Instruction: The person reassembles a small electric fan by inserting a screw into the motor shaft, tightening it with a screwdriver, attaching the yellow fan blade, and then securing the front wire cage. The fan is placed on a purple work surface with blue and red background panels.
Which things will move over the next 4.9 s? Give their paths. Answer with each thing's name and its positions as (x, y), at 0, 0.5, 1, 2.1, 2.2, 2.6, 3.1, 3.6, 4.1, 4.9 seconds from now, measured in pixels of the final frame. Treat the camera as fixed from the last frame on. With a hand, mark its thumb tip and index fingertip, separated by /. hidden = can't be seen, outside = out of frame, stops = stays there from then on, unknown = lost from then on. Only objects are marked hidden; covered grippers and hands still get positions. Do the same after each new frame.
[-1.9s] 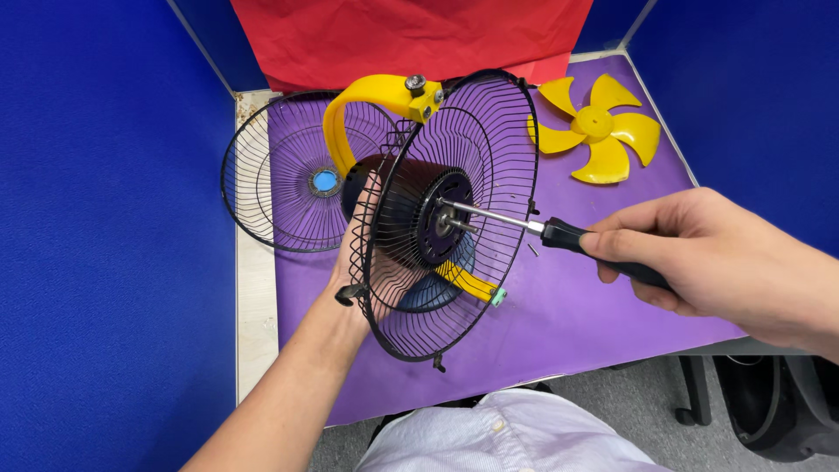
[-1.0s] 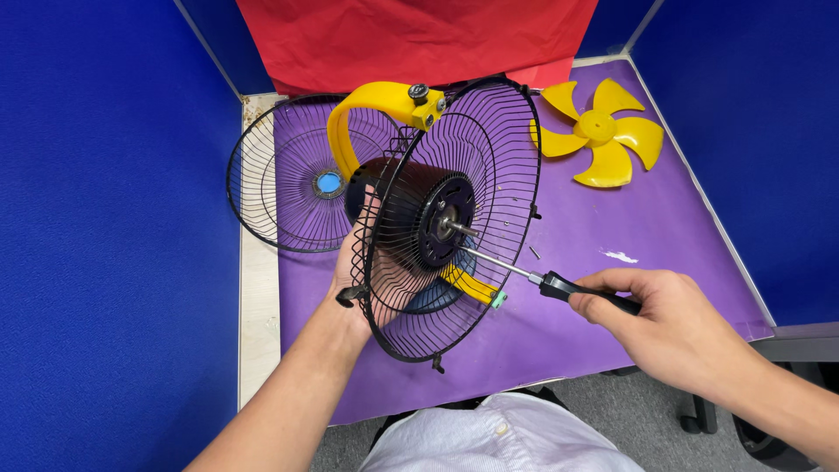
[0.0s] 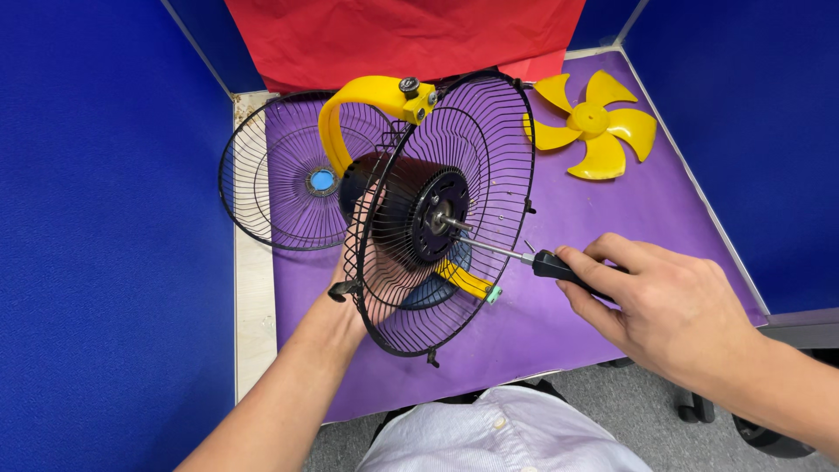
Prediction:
black-handled screwdriver: (552, 265) (550, 271) (552, 275) (579, 234) (572, 237) stops
yellow fan blade: (589, 119) (589, 119) (589, 119) (589, 119) (589, 119) (583, 123) (598, 143) (554, 212) (441, 294) (448, 309)
fan body with black motor and rear cage: (413, 211) (414, 210) (418, 211) (381, 217) (381, 217) (381, 217) (381, 217) (384, 214) (379, 207) (396, 220)
left hand: (372, 187)/(422, 187) (373, 186)/(419, 194) (376, 191)/(420, 199) (305, 230)/(322, 236) (297, 225)/(317, 220) (253, 215)/(297, 205) (311, 225)/(309, 187) (292, 208)/(328, 233) (340, 215)/(377, 223) (369, 214)/(410, 221)
right hand: (562, 296)/(564, 259) (571, 279)/(579, 297) (553, 291)/(562, 298) (570, 228)/(593, 209) (576, 192)/(606, 176) (588, 155)/(613, 145) (613, 161)/(618, 158) (586, 214)/(579, 200) (482, 259)/(478, 247) (474, 267)/(481, 242)

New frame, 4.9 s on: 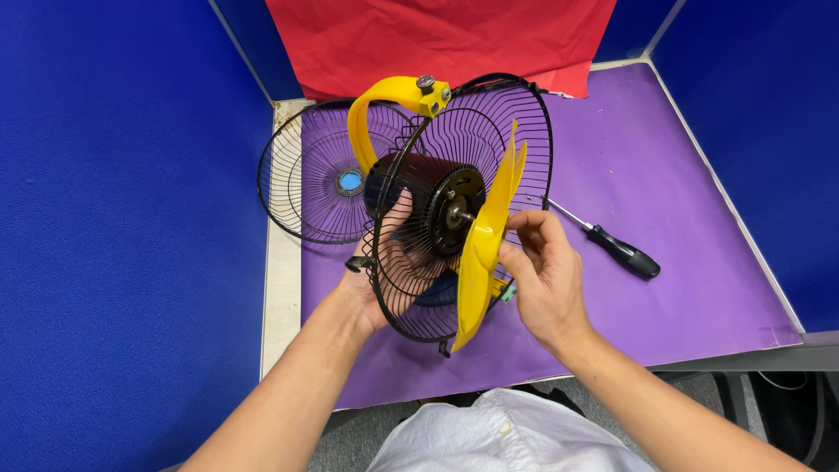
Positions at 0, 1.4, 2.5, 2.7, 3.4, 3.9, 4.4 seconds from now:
yellow fan blade: (486, 233) (504, 148) (431, 162) (422, 162) (422, 174) (427, 174) (458, 185)
fan body with black motor and rear cage: (426, 205) (424, 158) (380, 171) (374, 170) (380, 174) (382, 174) (409, 172)
left hand: (401, 196)/(439, 205) (409, 183)/(462, 174) (359, 197)/(422, 180) (356, 196)/(420, 178) (365, 201)/(428, 193) (366, 201)/(427, 191) (408, 209)/(448, 208)
right hand: (501, 249)/(508, 226) (463, 173)/(518, 109) (398, 186)/(451, 132) (387, 185)/(443, 131) (391, 202)/(441, 156) (398, 202)/(452, 154) (449, 209)/(480, 160)

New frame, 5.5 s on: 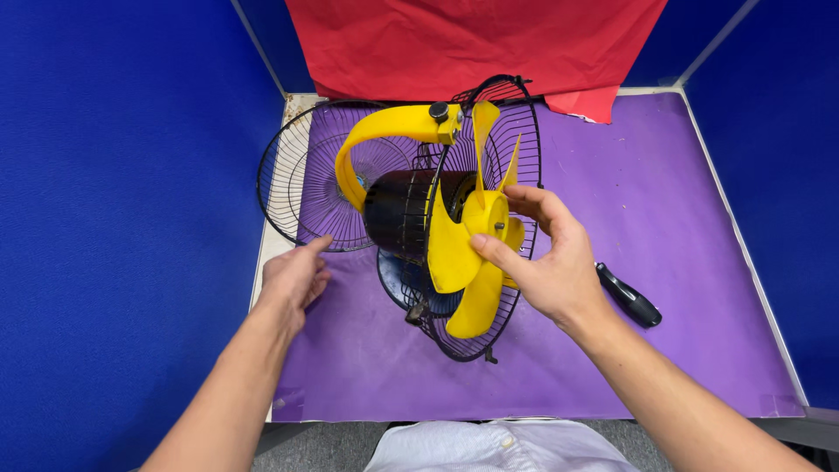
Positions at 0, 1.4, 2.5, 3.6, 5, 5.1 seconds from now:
front wire cage with blue cap: (340, 180) outside (590, 139) (521, 217) (507, 197) (506, 196)
left hand: (328, 239)/(327, 257) (323, 51)/outside (534, 82)/outside (440, 265)/(427, 208) (414, 193)/(404, 185) (413, 190)/(403, 182)
right hand: (477, 241)/(503, 193) (666, 46)/(576, 78) (659, 217)/(611, 181) (593, 173)/(545, 191) (574, 153)/(523, 167) (575, 152)/(522, 166)

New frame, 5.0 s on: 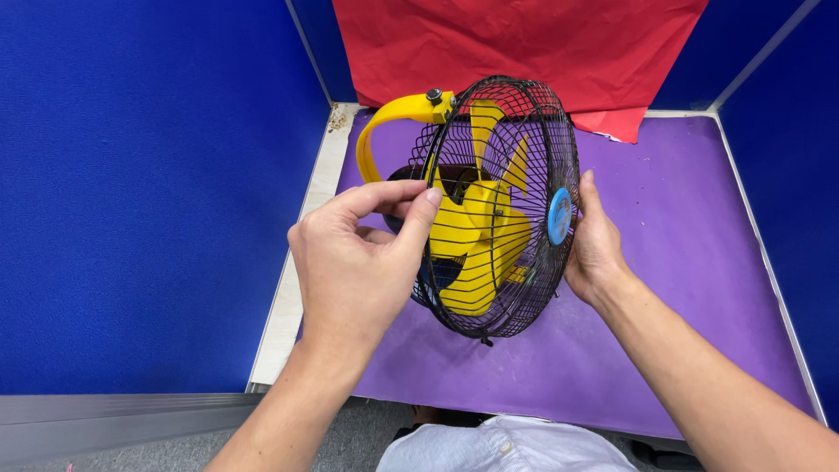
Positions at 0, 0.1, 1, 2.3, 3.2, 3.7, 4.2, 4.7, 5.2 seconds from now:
yellow fan blade: (482, 210) (482, 210) (482, 210) (482, 210) (482, 210) (482, 210) (482, 210) (482, 210) (517, 211)
fan body with black motor and rear cage: (422, 190) (422, 190) (422, 190) (422, 190) (422, 190) (422, 190) (422, 190) (422, 190) (457, 200)
left hand: (429, 194)/(421, 187) (428, 191)/(419, 184) (442, 243)/(424, 185) (425, 278)/(435, 193) (425, 288)/(415, 211) (421, 287)/(425, 220) (429, 272)/(424, 229) (441, 257)/(426, 221) (480, 314)/(406, 246)
right hand: (591, 174)/(540, 184) (591, 173)/(539, 183) (595, 168)/(537, 177) (589, 172)/(540, 181) (585, 168)/(524, 175) (586, 169)/(523, 177) (596, 174)/(534, 180) (600, 166)/(544, 185) (604, 163)/(540, 167)

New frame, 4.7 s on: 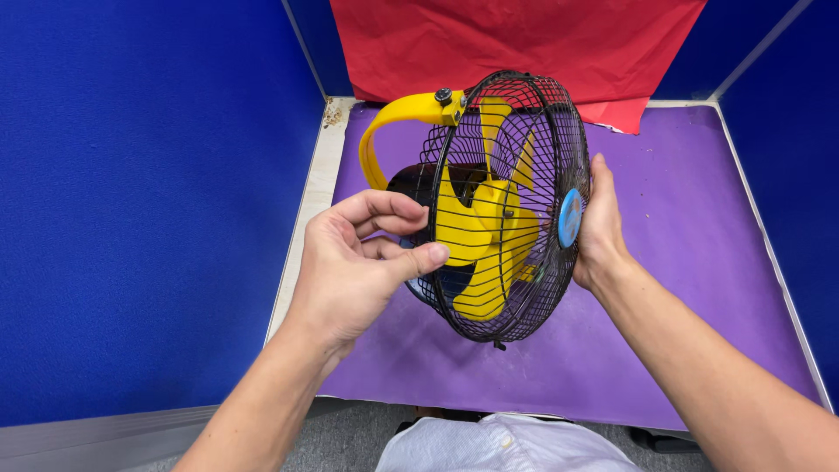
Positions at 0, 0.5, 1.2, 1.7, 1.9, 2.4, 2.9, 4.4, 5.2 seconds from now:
yellow fan blade: (493, 210) (504, 201) (549, 189) (580, 156) (581, 159) (582, 159) (556, 160) (470, 261) (479, 266)
front wire cage with blue cap: (531, 211) (532, 200) (546, 172) (567, 137) (567, 140) (571, 142) (546, 138) (464, 288) (462, 280)
fan body with black motor and rear cage: (425, 193) (443, 191) (493, 188) (515, 161) (516, 163) (516, 165) (496, 170) (450, 222) (459, 222)
left hand: (440, 251)/(423, 215) (481, 307)/(404, 241) (545, 249)/(482, 217) (551, 207)/(489, 190) (552, 212)/(493, 194) (555, 221)/(490, 203) (535, 223)/(479, 202) (390, 340)/(365, 298) (540, 332)/(549, 325)
right hand: (598, 153)/(542, 174) (603, 149)/(538, 156) (625, 128)/(549, 151) (553, 299)/(534, 295) (529, 290)/(518, 295) (531, 298)/(511, 297) (521, 290)/(496, 295) (572, 284)/(548, 273) (573, 287)/(557, 286)

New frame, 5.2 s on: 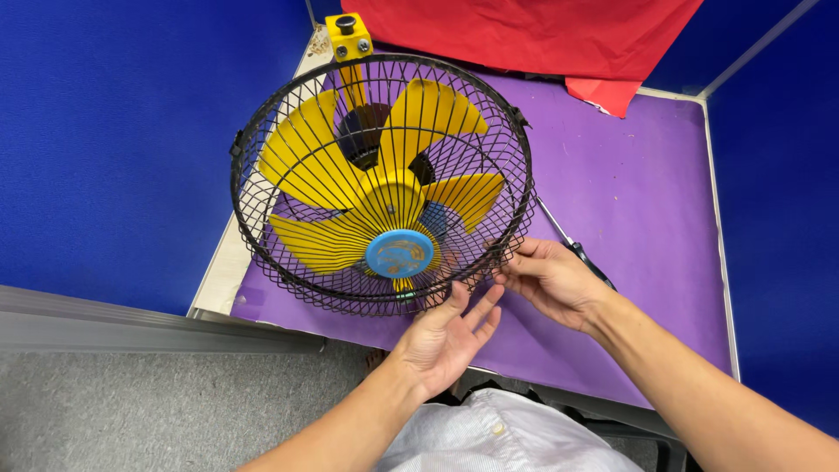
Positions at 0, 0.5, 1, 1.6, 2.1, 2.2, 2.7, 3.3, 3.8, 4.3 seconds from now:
yellow fan blade: (391, 199) (370, 181) (358, 175) (360, 198) (344, 178) (341, 168) (342, 157) (328, 138) (345, 140) (389, 161)
front wire cage with blue cap: (395, 227) (364, 206) (345, 196) (355, 224) (336, 202) (332, 190) (340, 175) (321, 154) (338, 160) (393, 184)
fan body with black motor and rear cage: (375, 147) (369, 146) (365, 144) (360, 161) (346, 146) (341, 138) (340, 130) (330, 117) (346, 111) (380, 128)
left hand: (456, 288)/(472, 286) (428, 273)/(460, 267) (405, 268)/(455, 264) (438, 280)/(384, 289) (312, 251)/(205, 183) (308, 240)/(213, 186) (315, 224)/(210, 186) (292, 205)/(202, 169) (306, 210)/(214, 169) (362, 232)/(255, 186)
right hand: (505, 254)/(491, 251) (498, 257)/(488, 249) (485, 265)/(478, 249) (480, 260)/(475, 244) (475, 235)/(470, 224) (475, 219)/(470, 208) (478, 200)/(468, 187) (474, 188)/(461, 171) (494, 189)/(477, 181) (509, 206)/(501, 197)

